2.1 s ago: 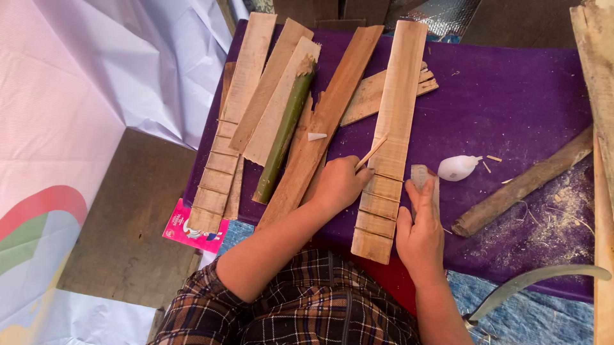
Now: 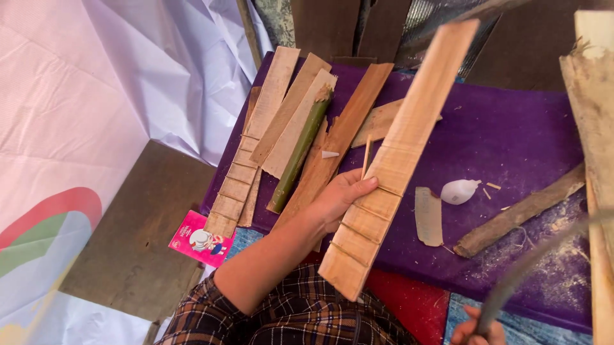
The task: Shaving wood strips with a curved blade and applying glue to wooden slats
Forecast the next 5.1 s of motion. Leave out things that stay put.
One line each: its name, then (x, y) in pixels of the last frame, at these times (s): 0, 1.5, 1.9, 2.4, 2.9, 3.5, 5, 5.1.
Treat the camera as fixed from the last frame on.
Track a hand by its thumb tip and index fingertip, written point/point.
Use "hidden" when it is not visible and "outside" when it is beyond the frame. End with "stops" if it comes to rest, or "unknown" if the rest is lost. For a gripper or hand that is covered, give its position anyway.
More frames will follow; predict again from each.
pale wooden slat with four cross ribs: (403, 155) (411, 158) (410, 154) (395, 134) (402, 149) (403, 163) (381, 171) (381, 171)
curved sickle blade: hidden (528, 200) (487, 193) (557, 261) (528, 275) (541, 290) outside (599, 250)
thin bamboo stick: (366, 159) (366, 159) (366, 164) (358, 151) (369, 158) (379, 175) (377, 205) (380, 214)
left hand: (377, 183)/(385, 181) (380, 191)/(384, 186) (382, 199)/(384, 193) (371, 173)/(372, 181) (387, 184)/(389, 177) (396, 199)/(391, 190) (380, 190)/(388, 208) (385, 195)/(394, 215)

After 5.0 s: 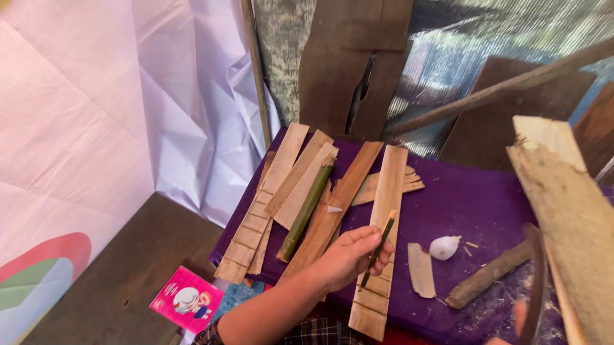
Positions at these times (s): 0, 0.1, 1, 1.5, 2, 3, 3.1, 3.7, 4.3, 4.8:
curved sickle blade: (537, 283) (528, 260) (409, 228) (401, 231) (396, 233) (306, 247) (301, 247) (359, 225) (390, 229) (392, 221)
thin bamboo stick: (379, 249) (382, 256) (384, 269) (380, 262) (377, 258) hidden hidden (341, 266) (372, 253) (371, 267)
left hand: (381, 237)/(388, 251) (386, 240)/(394, 257) (389, 260)/(395, 273) (381, 257)/(388, 269) (375, 258)/(383, 271) (316, 284)/(326, 292) (311, 286)/(319, 293) (344, 256)/(360, 258) (369, 265)/(383, 262) (363, 267)/(367, 275)
right hand: (481, 293)/(523, 215) (490, 293)/(518, 224) (434, 285)/(383, 237) (427, 285)/(371, 240) (420, 283)/(367, 238) (344, 299)/(310, 263) (338, 298)/(304, 267) (377, 254)/(338, 258) (410, 264)/(405, 311) (388, 287)/(362, 239)

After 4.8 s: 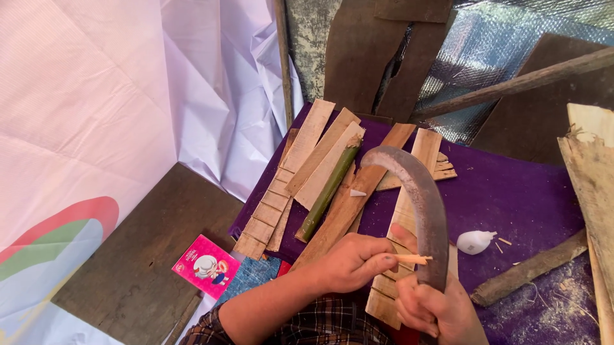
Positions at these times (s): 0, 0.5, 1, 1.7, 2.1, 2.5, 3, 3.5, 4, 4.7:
curved sickle blade: (431, 213) (429, 207) (433, 212) (459, 214) (430, 215) (392, 193) (343, 184) (444, 212) (441, 213) (493, 242)
thin bamboo stick: (401, 259) (403, 248) (411, 248) (458, 249) (475, 239) (442, 220) (400, 190) (314, 180) (354, 206) (444, 264)
left hand: (393, 258)/(395, 267) (396, 251)/(390, 259) (405, 251)/(391, 260) (403, 250)/(394, 264) (418, 253)/(407, 254) (423, 231)/(408, 222) (395, 204)/(378, 203) (317, 187)/(306, 200) (325, 181)/(310, 194) (429, 273)/(434, 278)
right hand: (423, 284)/(393, 229) (410, 270)/(400, 216) (418, 272)/(405, 220) (441, 276)/(427, 221) (418, 273)/(408, 227) (383, 260)/(391, 269) (358, 264)/(357, 253) (425, 276)/(424, 229) (445, 280)/(422, 236) (504, 291)/(469, 247)

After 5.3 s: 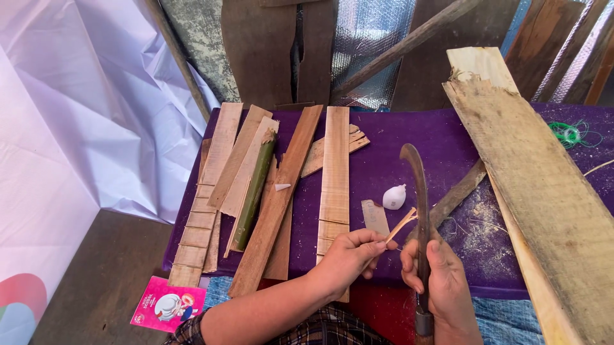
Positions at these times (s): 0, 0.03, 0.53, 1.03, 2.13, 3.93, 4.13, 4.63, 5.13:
curved sickle blade: (423, 209) (422, 209) (549, 219) hidden (360, 220) hidden (414, 227) (362, 228) (359, 227)
thin bamboo stick: (393, 233) (393, 233) (351, 208) (358, 213) (331, 204) (356, 216) (348, 229) (342, 211) (336, 208)
left hand: (385, 243)/(394, 247) (385, 242)/(395, 245) (354, 209)/(362, 211) (357, 208)/(354, 204) (350, 218)/(343, 219) (341, 249)/(349, 245) (353, 236)/(354, 234) (359, 224)/(347, 228) (354, 222)/(342, 226)
right hand: (432, 239)/(411, 213) (432, 239)/(412, 214) (535, 282)/(510, 297) (537, 297)/(510, 260) (374, 260)/(356, 232) (525, 291)/(500, 254) (426, 292)/(416, 241) (380, 279)/(364, 240) (374, 274)/(356, 238)

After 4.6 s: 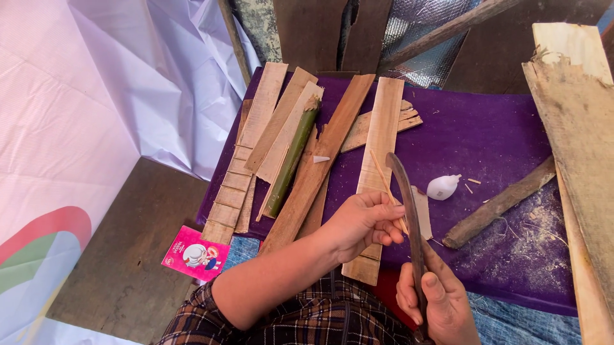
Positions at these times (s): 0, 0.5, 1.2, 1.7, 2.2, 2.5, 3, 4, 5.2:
curved sickle blade: (412, 216) (407, 214) (401, 212) (423, 207) (440, 213) (451, 217) (384, 215) (380, 213) (364, 214)
thin bamboo stick: (389, 194) (382, 190) (390, 201) (376, 199) (371, 200) (379, 196) hidden hidden (378, 194)
left hand: (405, 210)/(392, 213) (400, 207)/(386, 209) (399, 217)/(392, 218) (378, 225)/(386, 223) (362, 231)/(379, 225) (384, 219)/(380, 220) (396, 216)/(401, 217) (394, 214)/(399, 215) (381, 220)/(388, 219)
right hand: (426, 273)/(410, 228) (420, 267)/(400, 225) (415, 270)/(403, 236) (432, 276)/(429, 238) unknown

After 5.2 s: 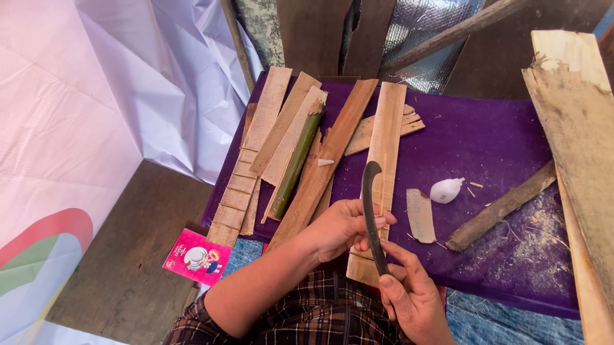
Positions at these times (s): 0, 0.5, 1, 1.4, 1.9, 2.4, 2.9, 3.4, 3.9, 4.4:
curved sickle blade: (369, 216) (470, 202) (404, 214) (359, 221) (418, 209) (353, 215) (416, 206) (346, 216) (370, 208) (356, 216)
thin bamboo stick: (383, 196) (359, 192) (410, 215) (396, 224) (361, 234) (374, 220) (361, 235) (373, 217) (360, 232) (347, 230)
long thin bamboo sliver: hidden (440, 182) (549, 278) stops
left hand: (386, 221)/(393, 221) (360, 221)/(362, 222) (381, 241)/(397, 239) (363, 240)/(354, 252) (324, 251)/(337, 251) (345, 243)/(349, 246) (324, 254)/(336, 252) (350, 238)/(351, 240) (333, 249)/(344, 245) (333, 246)/(346, 242)
right hand: (384, 277)/(380, 244) (471, 284)/(474, 244) (468, 306)/(464, 244) (374, 279)/(371, 230) (416, 260)/(415, 219) (365, 272)/(367, 220) (411, 253)/(412, 212) (355, 272)/(363, 219) (374, 264)/(386, 214) (364, 279)/(372, 218)

